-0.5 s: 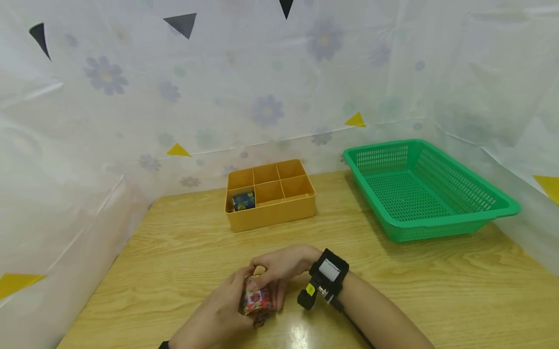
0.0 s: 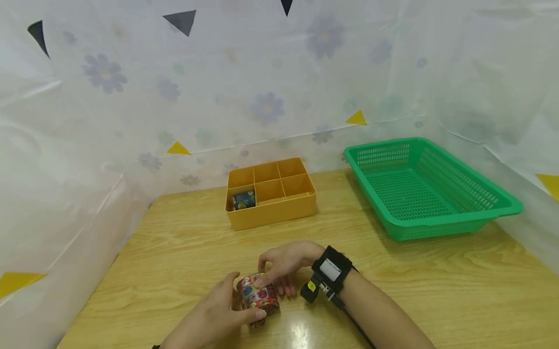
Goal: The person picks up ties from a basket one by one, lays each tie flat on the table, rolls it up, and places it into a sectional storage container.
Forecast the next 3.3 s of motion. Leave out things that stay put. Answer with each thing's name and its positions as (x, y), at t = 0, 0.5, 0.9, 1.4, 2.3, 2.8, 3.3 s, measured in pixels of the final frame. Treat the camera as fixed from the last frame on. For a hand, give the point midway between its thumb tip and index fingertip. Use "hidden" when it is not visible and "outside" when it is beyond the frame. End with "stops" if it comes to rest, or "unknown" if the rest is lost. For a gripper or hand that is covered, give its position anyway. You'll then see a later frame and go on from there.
colorful patterned tie: (258, 295) (261, 294) (261, 281) (256, 248) (261, 216) (266, 194) (271, 186)
left hand: (252, 290) (259, 286) (264, 276) (264, 250) (269, 218) (268, 197) (273, 188)
right hand: (259, 282) (263, 285) (266, 276) (263, 245) (271, 213) (305, 183) (313, 193)

